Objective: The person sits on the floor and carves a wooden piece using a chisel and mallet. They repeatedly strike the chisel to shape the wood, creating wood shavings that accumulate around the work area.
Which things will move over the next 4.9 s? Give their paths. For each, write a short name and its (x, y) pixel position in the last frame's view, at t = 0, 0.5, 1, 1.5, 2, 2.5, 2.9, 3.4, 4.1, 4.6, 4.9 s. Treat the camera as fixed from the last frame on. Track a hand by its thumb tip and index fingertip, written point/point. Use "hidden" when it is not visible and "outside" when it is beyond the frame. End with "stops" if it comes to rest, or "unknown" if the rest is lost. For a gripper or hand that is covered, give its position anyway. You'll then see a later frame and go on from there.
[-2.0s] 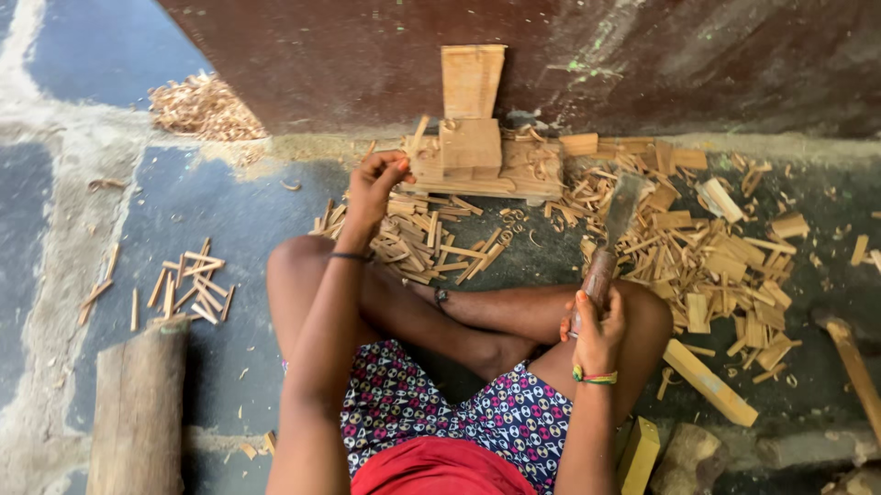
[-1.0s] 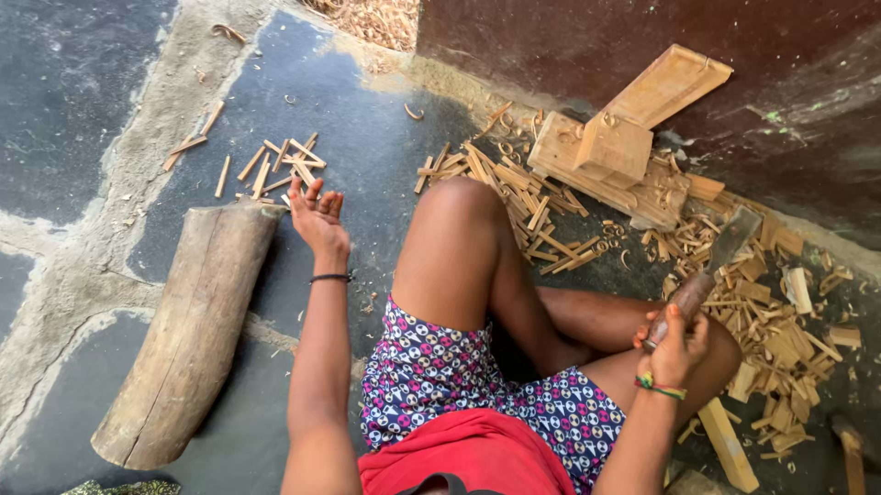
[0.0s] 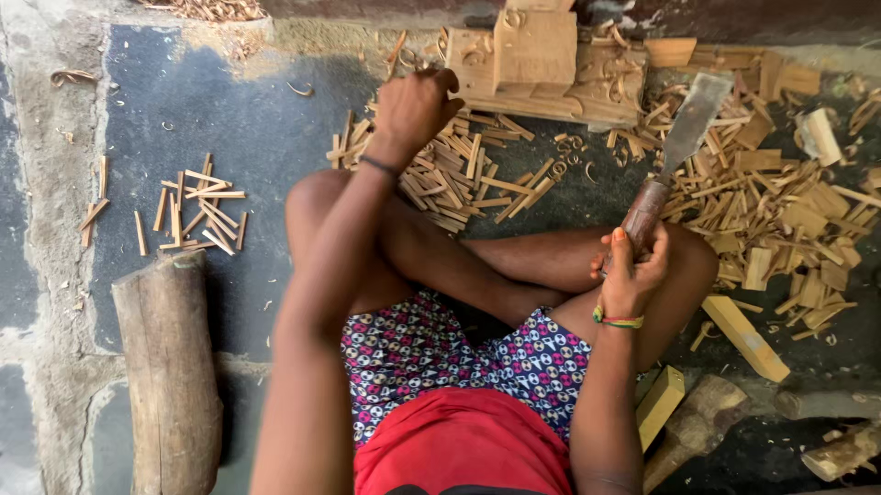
wide chisel with wooden handle: (659, 182) (675, 188) (662, 193) (648, 192) (641, 195) (634, 186) (618, 190) (583, 186) (559, 181) (555, 176) (555, 173)
thin wooden stick: hidden hidden hidden hidden (513, 121) (543, 45) stops
left hand: (456, 99)/(446, 92) (471, 145)/(460, 142) (472, 161)/(458, 148) (472, 162)/(453, 161) (510, 136)/(487, 137) (547, 57)/(520, 57) (540, 43)/(515, 53) (535, 83)/(528, 40) (615, 160)/(587, 156) (610, 148)/(582, 151) (609, 142)/(578, 147)
right hand: (620, 229)/(640, 215) (642, 238)/(649, 228) (624, 244)/(638, 227) (611, 242)/(631, 222) (608, 249)/(626, 230) (601, 240)/(626, 222) (602, 242)/(615, 226) (569, 234)/(600, 198) (566, 218)/(576, 193) stops

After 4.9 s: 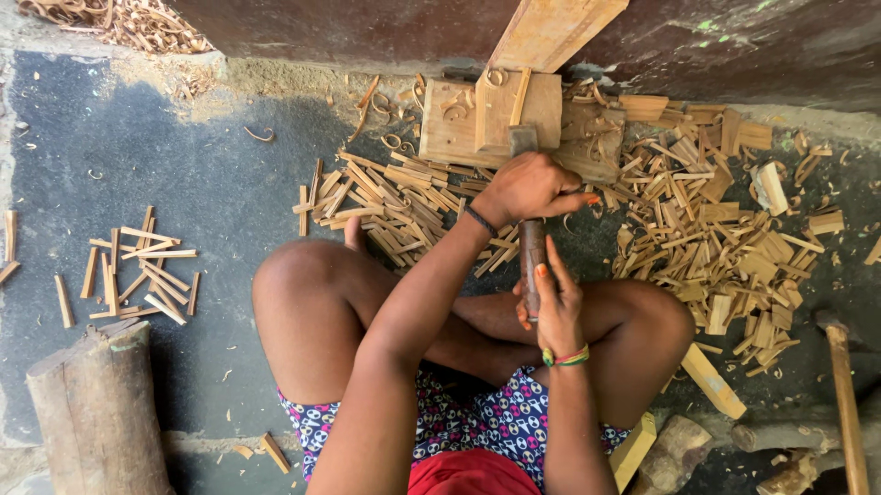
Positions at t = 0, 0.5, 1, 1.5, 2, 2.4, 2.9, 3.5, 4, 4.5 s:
wide chisel with wooden handle: (531, 224) (521, 213) (530, 190) (545, 186) (544, 241) (537, 236) (537, 230) (531, 223) (529, 183) (532, 167)
left hand: (590, 202)/(556, 199) (586, 195)/(553, 189) (591, 166)/(559, 162) (615, 170)/(604, 152) (603, 230)/(589, 221) (595, 216)/(577, 211) (591, 207)/(568, 207) (593, 203)/(562, 202) (592, 162)/(577, 159) (587, 139)/(568, 138)
right hand: (540, 267)/(548, 236) (522, 253)/(536, 224) (526, 218)/(546, 189) (548, 228)/(561, 196) (550, 283)/(558, 252) (546, 277)/(552, 246) (544, 274)/(551, 245) (531, 266)/(544, 237) (531, 220)/(539, 197) (539, 211)/(545, 185)

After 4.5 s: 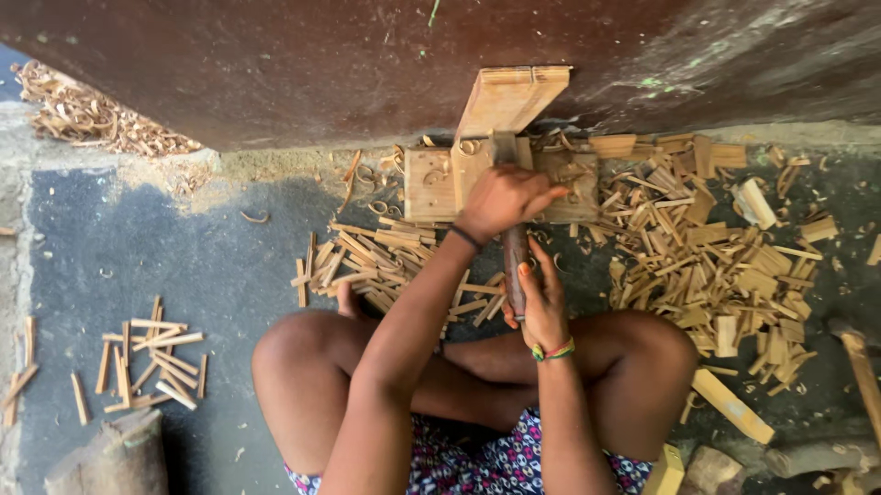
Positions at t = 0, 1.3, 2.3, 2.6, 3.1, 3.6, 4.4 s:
wide chisel with wooden handle: (512, 226) (547, 269) (520, 296) (518, 296) (517, 293) stops
left hand: (559, 196)/(542, 195) (484, 200)/(463, 176) (565, 280)/(544, 275) (563, 280)/(539, 275) (563, 280)/(537, 275) (564, 278)/(536, 274) (564, 269)/(537, 268)
right hand: (524, 268)/(528, 240) (546, 318)/(561, 286) (532, 342)/(533, 309) (531, 338)/(531, 307) stops

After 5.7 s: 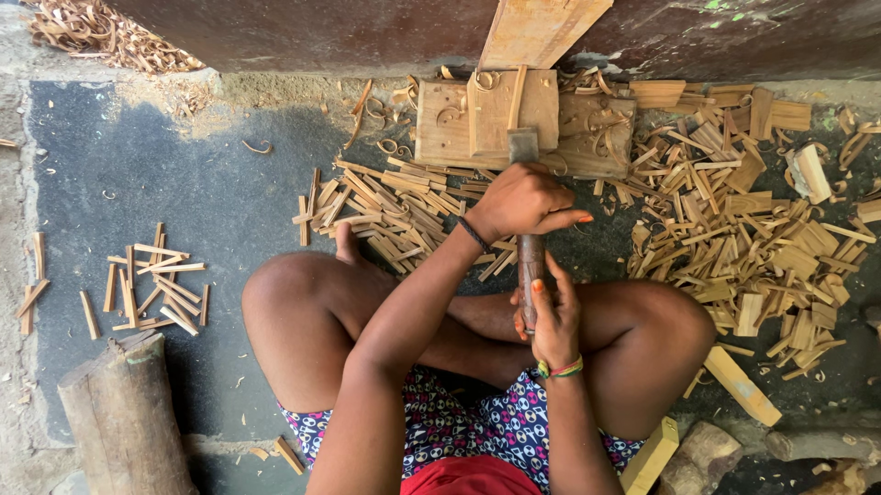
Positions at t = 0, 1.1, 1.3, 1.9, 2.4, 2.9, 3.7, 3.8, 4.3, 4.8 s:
wide chisel with wooden handle: (530, 232) (533, 187) (532, 173) (589, 190) (584, 213) (582, 212) (573, 220) (563, 220) (531, 229) (529, 225)
left hand: (586, 222)/(549, 214) (587, 155)/(571, 161) (587, 142)/(571, 149) (526, 144)/(507, 122) (502, 103)/(519, 86) (519, 93)/(489, 108) (522, 101)/(494, 76) (562, 160)/(539, 118) (580, 213)/(563, 207) (581, 203)/(561, 200)
right hand: (538, 281)/(542, 251) (542, 230)/(545, 210) (533, 213)/(537, 195) (585, 241)/(591, 221) (579, 265)/(591, 243) (578, 264)/(585, 242) (574, 270)/(577, 253) (566, 270)/(569, 252) (541, 275)/(539, 258) (540, 270)/(538, 257)

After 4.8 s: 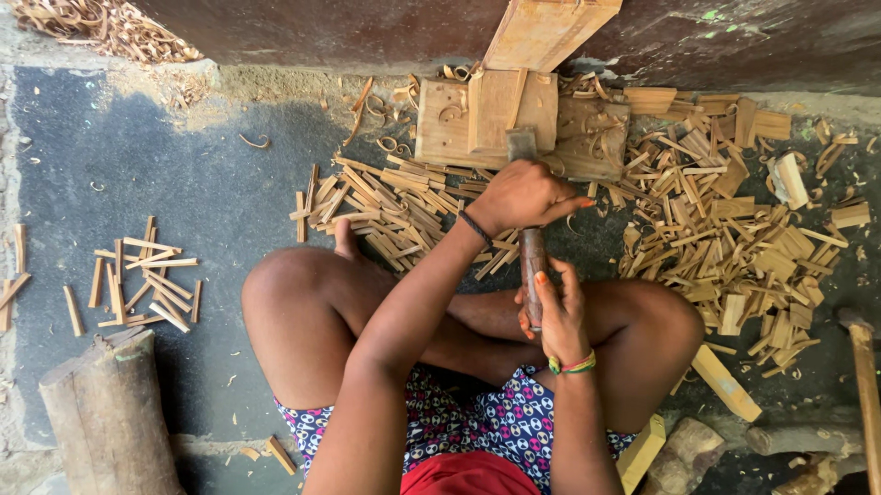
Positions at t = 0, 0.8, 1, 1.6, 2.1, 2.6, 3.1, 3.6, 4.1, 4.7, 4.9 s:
wide chisel with wooden handle: (530, 230) (522, 209) (525, 192) (527, 166) (594, 183) (573, 212) (571, 221) (547, 229) (528, 237) stops
left hand: (583, 208)/(562, 205) (581, 187)/(550, 185) (585, 171)/(563, 169) (587, 141)/(568, 139) (512, 130)/(497, 101) (515, 138)/(506, 99) (513, 138)/(503, 96) (552, 174)/(538, 105) (587, 229)/(564, 217) stops
right hand: (541, 274)/(538, 261) (522, 252)/(525, 243) (525, 235)/(528, 230) (527, 201)/(528, 197) (586, 229)/(586, 230) (564, 258)/(574, 252) (563, 270)/(569, 263) (549, 277)/(551, 269) (540, 279)/(535, 276) stops

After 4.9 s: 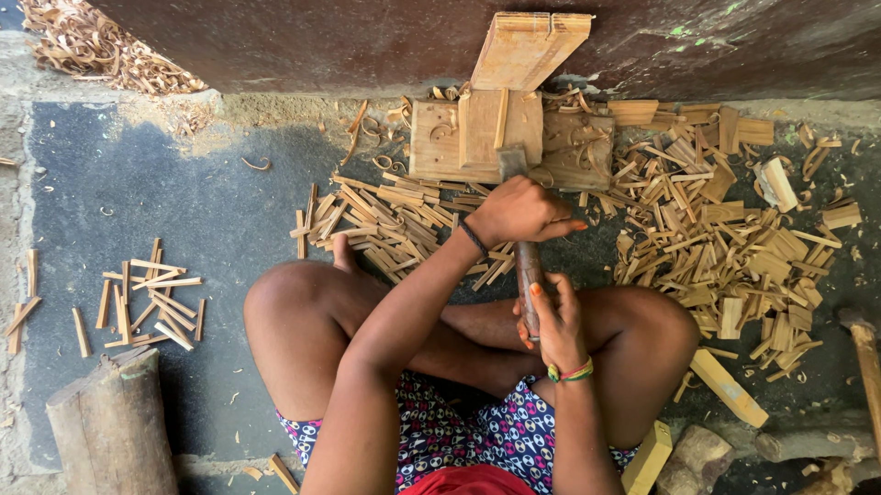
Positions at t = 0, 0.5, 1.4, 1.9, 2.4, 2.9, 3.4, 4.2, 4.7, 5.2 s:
wide chisel with wooden handle: (526, 243) (524, 242) (525, 240) (524, 231) (520, 190) (542, 180) (585, 226) (561, 227) (560, 227) (538, 237)
left hand: (577, 230)/(556, 223) (576, 225)/(559, 218) (578, 227)/(550, 223) (578, 208)/(544, 207) (581, 155)/(559, 164) (532, 167)/(516, 134) (481, 164)/(470, 122) (509, 146)/(501, 119) (497, 150)/(479, 122) (566, 204)/(555, 166)
right hand: (535, 284)/(532, 281) (533, 284)/(531, 282) (532, 286)/(531, 283) (531, 274)/(531, 275) (518, 230)/(525, 236) (540, 226)/(542, 222) (570, 272)/(576, 267) (552, 272)/(559, 267) (552, 271)/(558, 267) (544, 281)/(541, 280)

